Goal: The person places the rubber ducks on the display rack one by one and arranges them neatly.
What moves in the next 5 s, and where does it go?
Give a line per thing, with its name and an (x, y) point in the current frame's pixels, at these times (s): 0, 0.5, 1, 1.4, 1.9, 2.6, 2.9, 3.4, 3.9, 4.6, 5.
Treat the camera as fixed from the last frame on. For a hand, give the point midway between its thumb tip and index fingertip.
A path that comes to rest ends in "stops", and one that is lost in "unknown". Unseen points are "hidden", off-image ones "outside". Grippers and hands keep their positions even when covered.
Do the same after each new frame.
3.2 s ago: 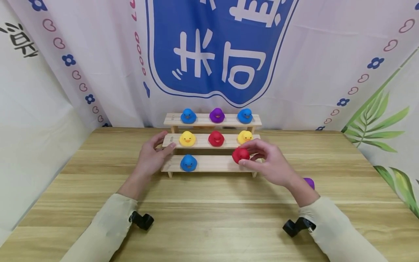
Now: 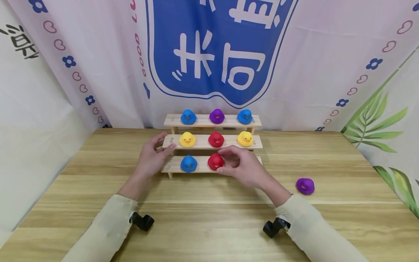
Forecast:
right hand: (212, 161) (228, 157) (243, 155) (256, 155) (270, 154) (287, 155) (295, 159) (300, 174) (297, 183) stops

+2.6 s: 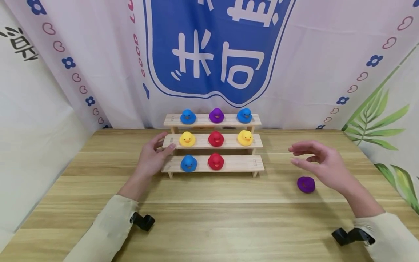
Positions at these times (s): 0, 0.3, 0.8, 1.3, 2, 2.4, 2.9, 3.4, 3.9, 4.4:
purple rubber duck: (306, 184) (306, 184) (306, 184) (306, 185) (304, 184) (303, 184) (302, 180) (294, 171) (286, 162) (273, 157)
right hand: (287, 154) (296, 158) (300, 173) (297, 182) (296, 181) (295, 181) (293, 177) (287, 171) (280, 161) (268, 156)

